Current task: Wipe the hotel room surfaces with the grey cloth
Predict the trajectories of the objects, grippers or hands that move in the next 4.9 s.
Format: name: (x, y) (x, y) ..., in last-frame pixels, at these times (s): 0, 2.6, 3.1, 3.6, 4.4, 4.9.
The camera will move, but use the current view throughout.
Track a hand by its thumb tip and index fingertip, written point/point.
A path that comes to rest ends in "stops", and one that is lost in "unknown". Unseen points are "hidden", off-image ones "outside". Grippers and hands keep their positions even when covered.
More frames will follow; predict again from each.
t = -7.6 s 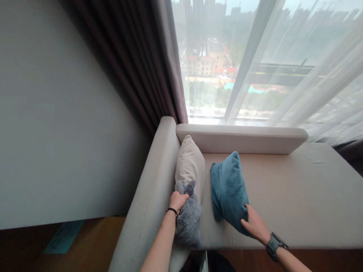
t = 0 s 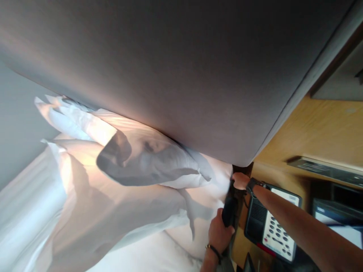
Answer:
black telephone handset: (230, 206) outside (327, 260) (255, 219) (258, 200) (260, 190)
telephone base with keypad: (273, 224) (273, 224) (273, 224) (273, 224) (275, 208) (276, 199)
left hand: (228, 232)/(227, 217) outside unknown

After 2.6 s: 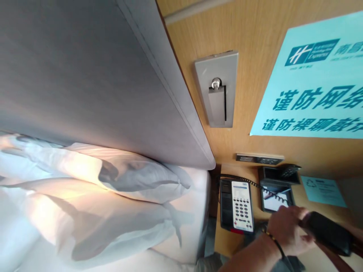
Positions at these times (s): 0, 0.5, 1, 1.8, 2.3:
black telephone handset: (323, 231) (260, 217) (223, 208) (226, 194) (227, 186)
telephone base with keypad: (238, 206) (238, 206) (238, 206) (238, 195) (239, 190)

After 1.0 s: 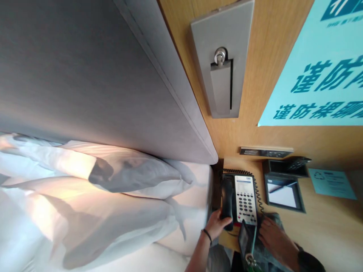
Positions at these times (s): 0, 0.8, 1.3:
black telephone handset: (227, 202) (229, 188) (230, 180)
telephone base with keypad: (242, 200) (242, 189) (242, 183)
right hand: (262, 233)/(259, 235) (257, 244)/(242, 235) (259, 219)/(249, 210)

